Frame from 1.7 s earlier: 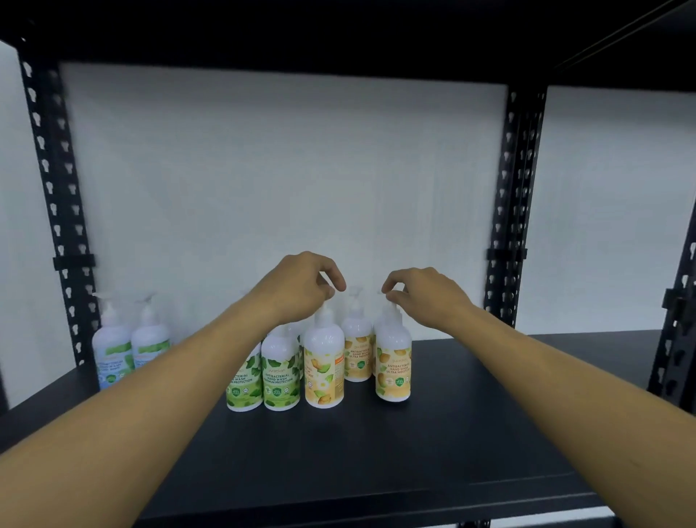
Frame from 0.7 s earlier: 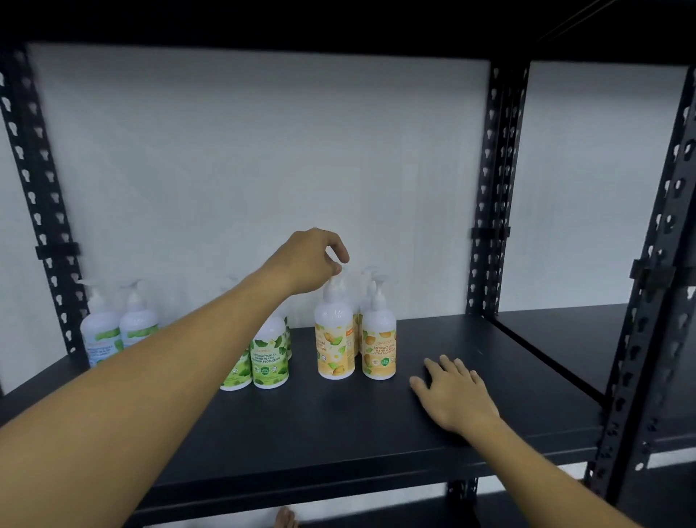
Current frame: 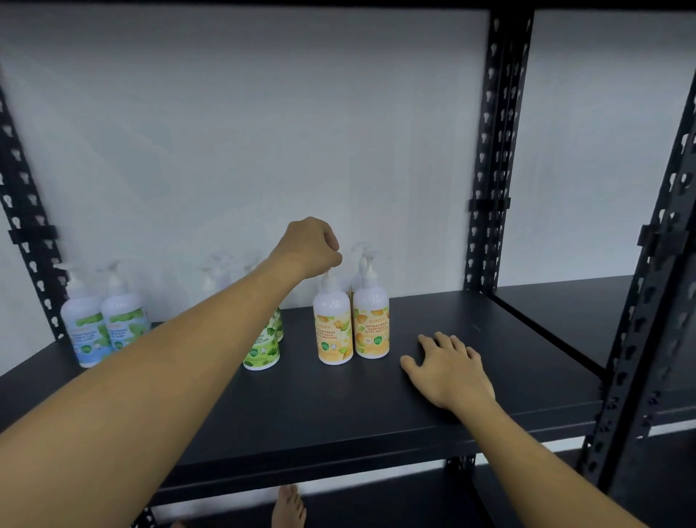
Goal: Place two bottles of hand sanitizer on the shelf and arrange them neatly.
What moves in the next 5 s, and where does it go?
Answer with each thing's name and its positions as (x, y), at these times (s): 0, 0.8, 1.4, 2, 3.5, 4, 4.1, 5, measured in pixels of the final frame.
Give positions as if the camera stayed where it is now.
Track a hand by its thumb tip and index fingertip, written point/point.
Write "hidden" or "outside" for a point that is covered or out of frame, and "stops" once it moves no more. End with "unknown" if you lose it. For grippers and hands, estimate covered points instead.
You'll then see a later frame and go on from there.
left hand: (334, 254)/(336, 249) (344, 343)/(324, 306) (342, 343)/(319, 315) (345, 345)/(322, 316) (344, 346)/(322, 313) (324, 368)/(301, 336) (317, 381)/(298, 348) unknown
right hand: (407, 353)/(422, 331) (407, 353)/(422, 334) (405, 354)/(420, 335) (405, 354)/(420, 336) (364, 331)/(386, 283) (395, 355)/(410, 315) (390, 366)/(404, 327) outside

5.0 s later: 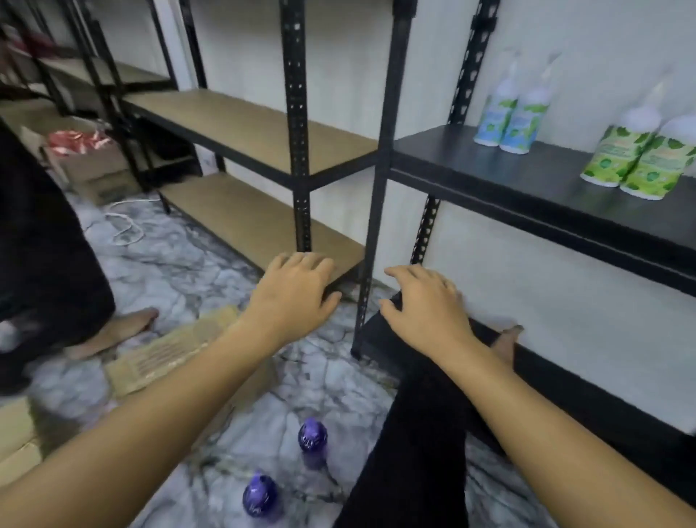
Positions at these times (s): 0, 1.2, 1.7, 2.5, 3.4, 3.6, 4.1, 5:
purple pump bottle: hidden outside outside outside (278, 360) (336, 325) (627, 216) outside
purple pump bottle: (260, 496) (234, 495) (241, 495) (257, 468) (384, 330) (468, 305) outside outside
left hand: (339, 291)/(329, 269) outside outside outside (296, 311)/(307, 300) (368, 242)/(377, 229) outside outside
right hand: (382, 295)/(386, 264) (251, 509)/(236, 492) (264, 503)/(245, 493) (271, 453)/(263, 450) (394, 258)/(384, 259) (476, 199)/(469, 195) outside outside

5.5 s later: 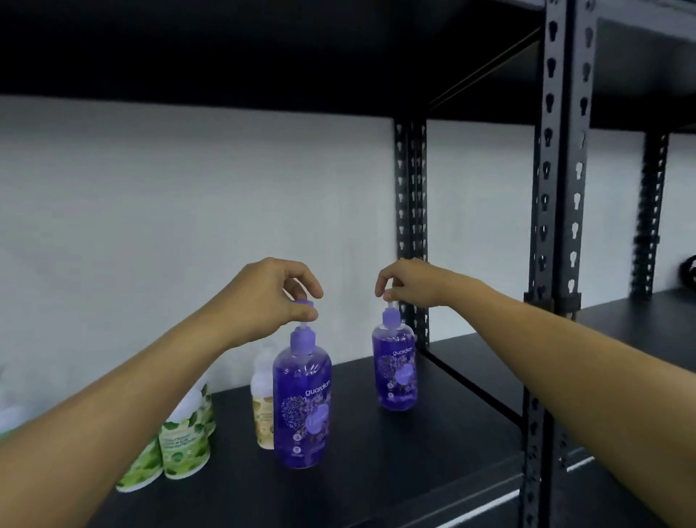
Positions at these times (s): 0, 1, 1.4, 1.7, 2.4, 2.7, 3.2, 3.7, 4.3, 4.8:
purple pump bottle: (302, 400) (344, 384) (352, 371) (359, 361) (361, 352) (356, 354) stops
purple pump bottle: (395, 361) (393, 351) (394, 353) (395, 352) (395, 352) (395, 352) (395, 352) (395, 352) (394, 352) (390, 348)
left hand: (318, 314)/(322, 299) (356, 301)/(356, 289) (362, 288)/(363, 276) (368, 284)/(369, 271) (366, 289)/(370, 277) (360, 294)/(363, 279) (352, 292)/(359, 283) (385, 380)/(391, 373) (377, 447)/(369, 415) (377, 445)/(370, 412)
right hand: (384, 295)/(379, 298) (385, 291)/(381, 293) (393, 293)/(391, 275) (409, 359)/(424, 327) (409, 418)/(421, 389) (409, 417)/(420, 389) (408, 416)/(420, 388) (407, 419)/(420, 391) (390, 378)/(416, 338) (384, 376)/(396, 341)

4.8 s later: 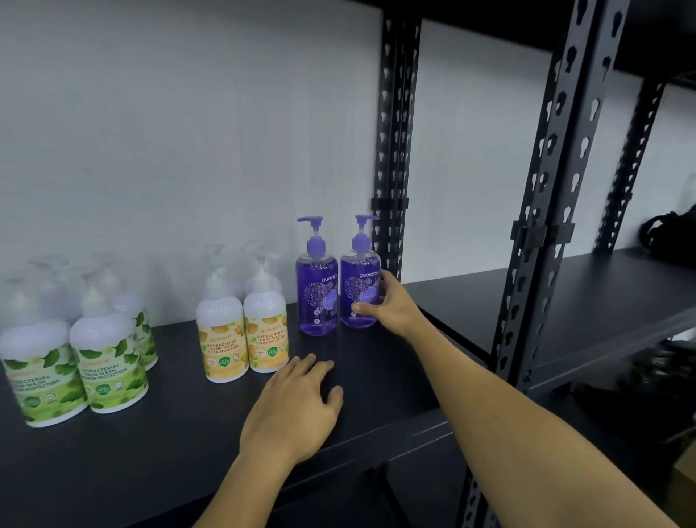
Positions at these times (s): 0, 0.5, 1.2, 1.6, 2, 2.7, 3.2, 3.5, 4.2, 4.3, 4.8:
left hand: (339, 378)/(333, 346) (339, 378)/(333, 347) (342, 338)/(324, 311) (336, 261)/(284, 236) (336, 257)/(310, 248) (339, 263)/(313, 248) (338, 263)/(315, 248) (338, 265)/(314, 250) (311, 391)/(294, 353) (289, 412)/(273, 371) outside
right hand: (351, 311)/(366, 277) (350, 309)/(369, 271) (371, 340)/(389, 327) (372, 346)/(387, 322) (374, 345)/(388, 322) (373, 346)/(388, 323) (373, 346)/(388, 323) (373, 346)/(388, 323) (361, 390)/(366, 370) (347, 405)/(353, 380) outside

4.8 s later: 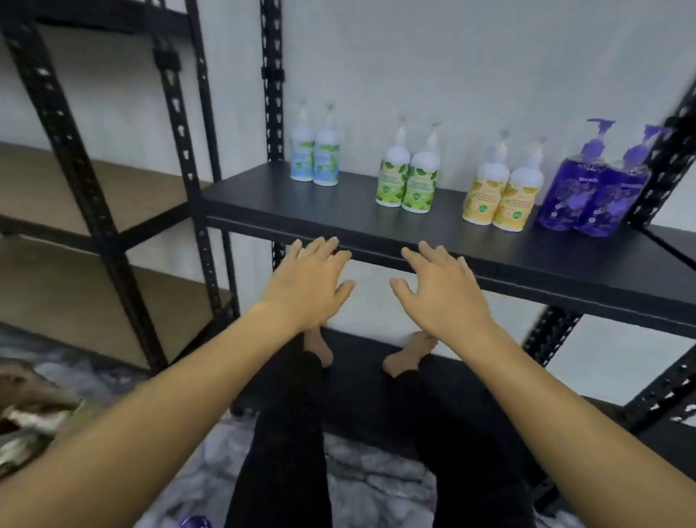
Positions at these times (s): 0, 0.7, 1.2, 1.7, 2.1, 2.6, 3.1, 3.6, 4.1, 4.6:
purple pump bottle: (196, 523) (196, 523) outside outside outside outside (203, 454) (278, 339) (425, 229) (600, 196)
white pump bottle with blue label: hidden hidden hidden outside outside outside outside (111, 412) (288, 249) (456, 183)
left hand: (352, 278)/(348, 248) outside outside outside outside outside outside/(78, 523) (130, 343)/(141, 323) (319, 161)/(330, 147) (502, 103)/(517, 91)
right hand: (396, 274)/(405, 245) outside/(150, 489) outside outside outside (167, 518)/(144, 520) (185, 418)/(160, 414) (265, 269)/(245, 258) (450, 117)/(428, 101) (648, 89)/(627, 79)

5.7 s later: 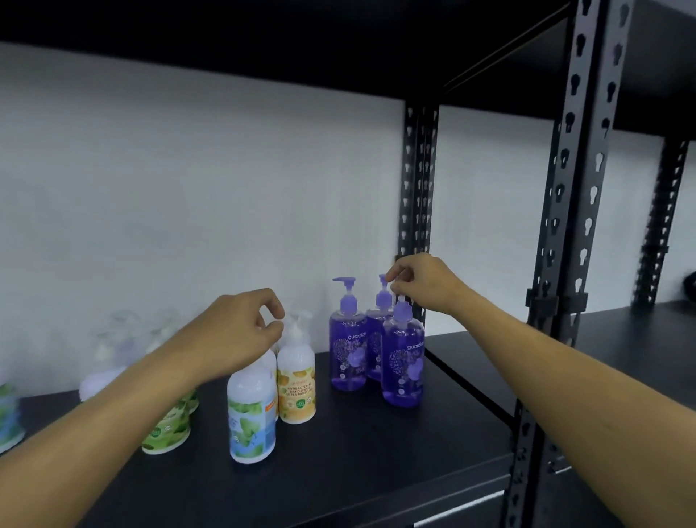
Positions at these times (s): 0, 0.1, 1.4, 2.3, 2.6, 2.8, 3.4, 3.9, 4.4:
purple pump bottle: (402, 357) (402, 357) (401, 359) (380, 370) (380, 370) hidden hidden hidden hidden
white pump bottle with blue label: (251, 409) (253, 408) (241, 415) outside outside outside outside outside outside
left hand: (281, 318)/(286, 316) (281, 315)/(286, 312) (268, 317)/(273, 315) (4, 356)/(38, 330) outside outside outside outside outside
right hand: (393, 285)/(388, 284) (395, 285)/(390, 285) (380, 383)/(414, 344) (61, 518)/(87, 449) outside/(7, 485) outside/(5, 483) stops

